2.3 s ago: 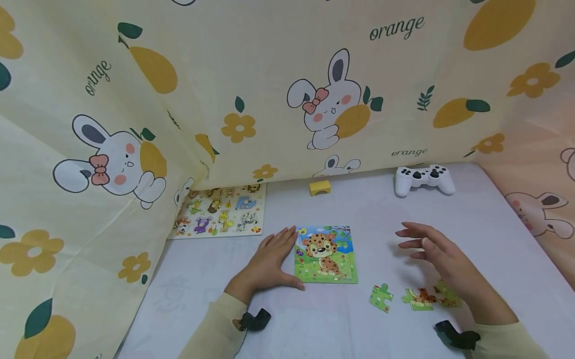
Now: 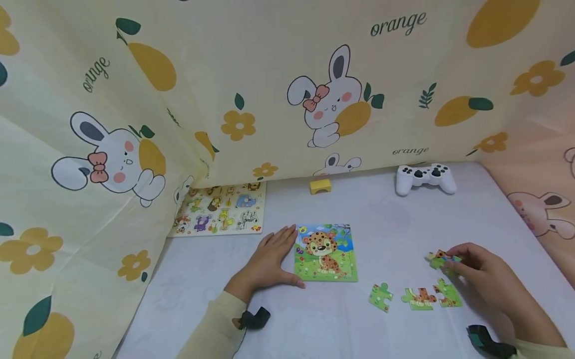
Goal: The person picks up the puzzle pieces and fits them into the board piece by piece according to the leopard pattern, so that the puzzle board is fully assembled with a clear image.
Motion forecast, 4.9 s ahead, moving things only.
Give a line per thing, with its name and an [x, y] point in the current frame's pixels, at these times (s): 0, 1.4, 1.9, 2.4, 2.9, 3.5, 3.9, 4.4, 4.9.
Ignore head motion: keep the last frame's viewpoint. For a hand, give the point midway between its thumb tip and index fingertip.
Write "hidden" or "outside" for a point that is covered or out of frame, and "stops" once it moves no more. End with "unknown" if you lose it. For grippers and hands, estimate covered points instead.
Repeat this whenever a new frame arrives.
blue and green puzzle piece: [442, 259] [342, 246] [340, 249] [343, 252] [344, 254] [342, 249] stops
right hand: [450, 257] [351, 237] [350, 246] [345, 259] [350, 261] [351, 243] [350, 241] [355, 237] [357, 233]

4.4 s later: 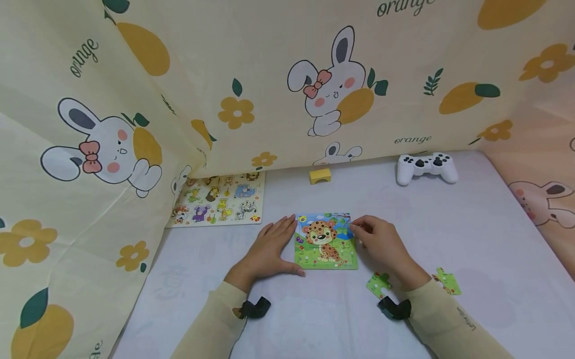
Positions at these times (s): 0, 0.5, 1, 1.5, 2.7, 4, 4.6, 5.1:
green grass puzzle piece: [378, 284] [378, 284] [378, 284] [378, 284] [375, 252] [316, 252] [307, 251] [306, 255]
right hand: [355, 227] [357, 223] [388, 226] [386, 254] [379, 251] [323, 245] [311, 247] [311, 252]

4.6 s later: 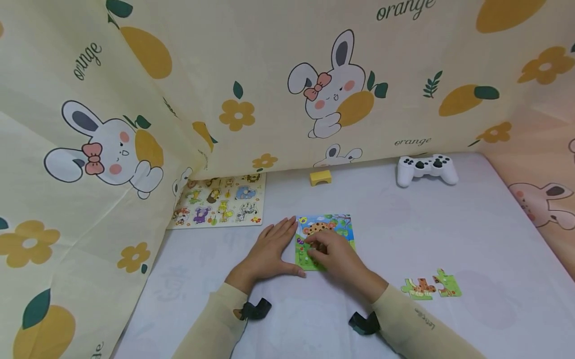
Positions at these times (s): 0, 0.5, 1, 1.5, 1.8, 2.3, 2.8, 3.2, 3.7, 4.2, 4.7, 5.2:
leopard body puzzle piece: [419, 288] [419, 288] [419, 288] [419, 288] [419, 288] [419, 288] [419, 288] [417, 284] [402, 263] [370, 253] [346, 253] [327, 255]
right hand: [312, 248] [311, 253] [317, 248] [351, 236] [388, 231] [439, 236] [429, 279] [425, 283] [416, 256] [386, 248] [362, 251] [340, 253]

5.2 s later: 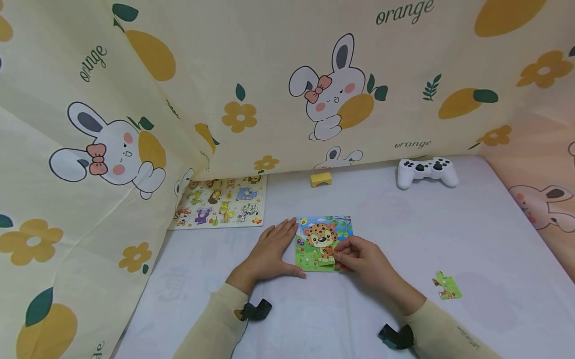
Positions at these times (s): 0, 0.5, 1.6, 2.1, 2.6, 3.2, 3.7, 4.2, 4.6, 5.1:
green puzzle piece with leopard tail: [447, 286] [447, 286] [447, 286] [447, 286] [447, 286] [447, 286] [448, 287] [447, 284] [448, 284] [417, 257]
right hand: [340, 254] [340, 254] [338, 261] [394, 242] [456, 240] [443, 282] [446, 287] [446, 282] [444, 269] [420, 246]

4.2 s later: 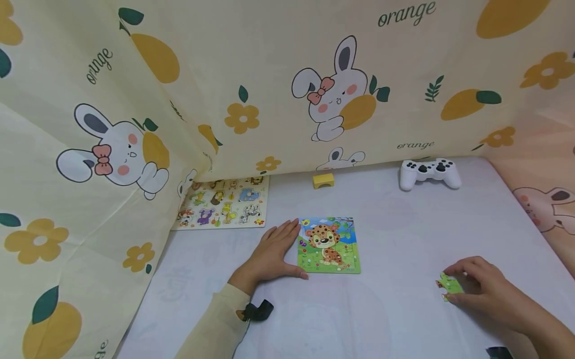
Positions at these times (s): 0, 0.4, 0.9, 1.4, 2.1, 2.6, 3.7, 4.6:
green puzzle piece with leopard tail: [450, 286] [451, 286] [419, 259] [379, 246] [347, 253] [349, 268] [349, 256] [347, 259]
right hand: [449, 284] [447, 271] [423, 247] [386, 237] [353, 250] [353, 258] [355, 250] [349, 256]

